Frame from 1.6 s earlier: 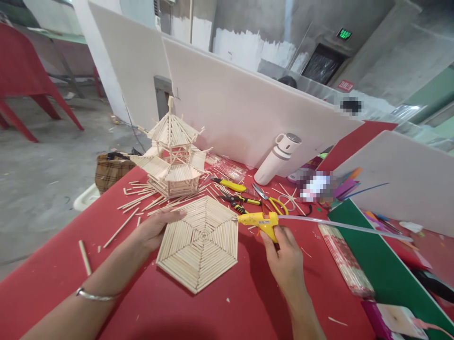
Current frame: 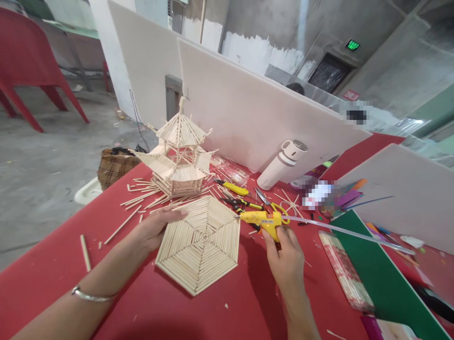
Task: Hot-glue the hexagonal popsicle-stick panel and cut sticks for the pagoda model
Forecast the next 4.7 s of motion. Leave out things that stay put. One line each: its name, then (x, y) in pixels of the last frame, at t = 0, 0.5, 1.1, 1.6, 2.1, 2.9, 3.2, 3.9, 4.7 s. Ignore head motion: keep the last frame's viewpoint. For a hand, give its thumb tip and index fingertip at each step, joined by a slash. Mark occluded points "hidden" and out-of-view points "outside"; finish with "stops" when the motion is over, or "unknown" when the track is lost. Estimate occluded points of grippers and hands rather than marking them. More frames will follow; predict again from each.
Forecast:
hexagonal wooden stick panel: (200, 243) (201, 245) (202, 247) (202, 248) (202, 250) (201, 254) (200, 252) (202, 251) (201, 259)
yellow hot glue gun: (264, 220) (257, 219) (248, 212) (242, 207) (246, 215) (232, 214) (232, 213) (226, 193) (231, 194)
left hand: (189, 218)/(194, 212) (190, 218)/(192, 216) (191, 220)/(191, 219) (191, 221)/(190, 220) (191, 222)/(190, 220) (196, 224)/(198, 221) (196, 229)/(200, 223) (195, 244)/(208, 226) (193, 250)/(208, 234)
right hand: (266, 233)/(270, 226) (261, 230)/(263, 224) (252, 224)/(256, 216) (245, 219)/(249, 212) (248, 228)/(252, 221) (233, 227)/(237, 223) (234, 224)/(238, 220) (233, 200)/(238, 196) (240, 196)/(252, 204)

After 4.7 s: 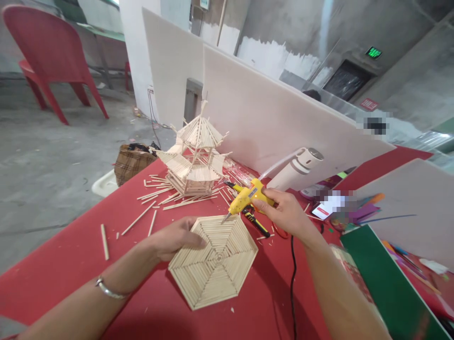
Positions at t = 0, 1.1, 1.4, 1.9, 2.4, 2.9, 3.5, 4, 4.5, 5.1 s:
yellow hot glue gun: (246, 197) (241, 196) (246, 198) (238, 195) (246, 197) (234, 194) (236, 193) (245, 195) (232, 193) (229, 192)
right hand: (256, 200)/(266, 209) (247, 199)/(264, 206) (251, 201)/(268, 208) (244, 198)/(259, 204) (252, 199)/(268, 206) (240, 197)/(256, 202) (241, 197)/(255, 202) (251, 198)/(267, 203) (239, 196)/(253, 201) (237, 196)/(253, 199)

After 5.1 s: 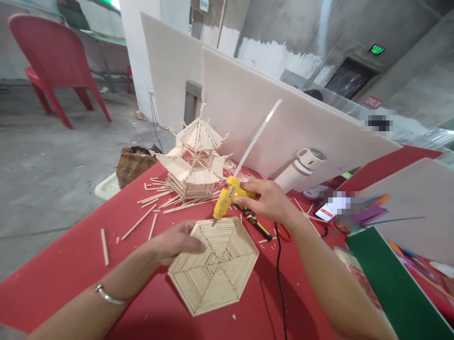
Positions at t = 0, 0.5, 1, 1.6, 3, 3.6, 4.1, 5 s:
hexagonal wooden stick panel: (214, 263) (215, 264) (214, 263) (215, 258) (219, 263) (228, 251) (232, 259) (227, 270)
yellow hot glue gun: (228, 195) (250, 198) (255, 202) (253, 205) (262, 218) (283, 280) (285, 302) (311, 306)
left hand: (206, 254)/(222, 235) (206, 254)/(222, 235) (204, 253)/(221, 234) (204, 247)/(221, 229) (211, 240)/(223, 233) (209, 227)/(221, 220) (205, 245)/(218, 228) (194, 252)/(213, 239)
right hand: (237, 199)/(253, 202) (257, 200)/(271, 206) (261, 206)/(266, 214) (258, 210)/(256, 212) (263, 228)/(266, 225) (278, 294)/(275, 287) (286, 320)/(284, 297) (315, 326)/(312, 310)

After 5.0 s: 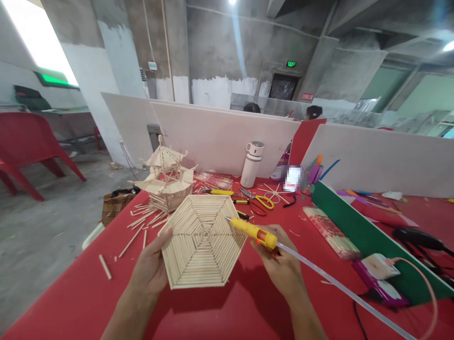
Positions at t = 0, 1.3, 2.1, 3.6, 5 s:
yellow hot glue gun: (254, 232) (246, 228) (239, 228) (209, 231) (213, 233)
left hand: (175, 234)/(187, 221) (167, 235)/(179, 218) (171, 237)/(180, 219) (179, 232)/(196, 225) (180, 234)/(196, 226)
right hand: (256, 241)/(256, 235) (248, 235)/(250, 238) (241, 234)/(241, 235) (210, 242)/(210, 235) (213, 242)/(214, 237)

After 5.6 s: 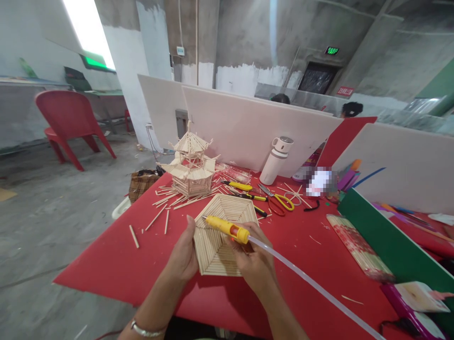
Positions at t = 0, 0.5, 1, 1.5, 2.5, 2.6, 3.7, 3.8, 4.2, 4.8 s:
yellow hot glue gun: (228, 230) (254, 218) (250, 236) (251, 236) (246, 229) (243, 227) (214, 216) stops
right hand: (231, 238)/(230, 230) (251, 224)/(254, 224) (255, 243)/(256, 247) (257, 242)/(260, 250) (251, 234)/(256, 244) (248, 233)/(251, 241) (219, 221)/(221, 220) stops

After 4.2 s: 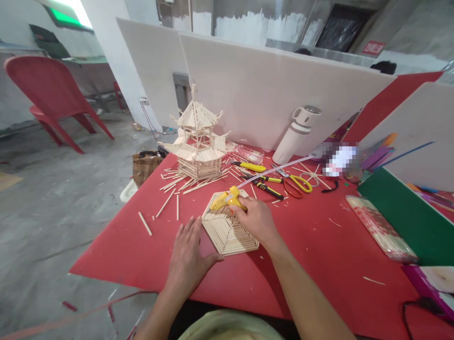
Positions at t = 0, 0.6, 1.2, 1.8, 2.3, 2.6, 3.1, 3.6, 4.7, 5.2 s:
yellow hot glue gun: (227, 200) (227, 201) (223, 204) (238, 218) (230, 225) (229, 226) (254, 212) (235, 221) (275, 227) (282, 211)
right hand: (234, 207)/(236, 206) (234, 207)/(236, 207) (231, 210)/(234, 212) (245, 225)/(246, 219) (236, 235)/(236, 230) (236, 236)/(234, 232) (254, 220)/(255, 218) (241, 228)/(238, 225) (280, 232)/(281, 240) (286, 218)/(287, 225)

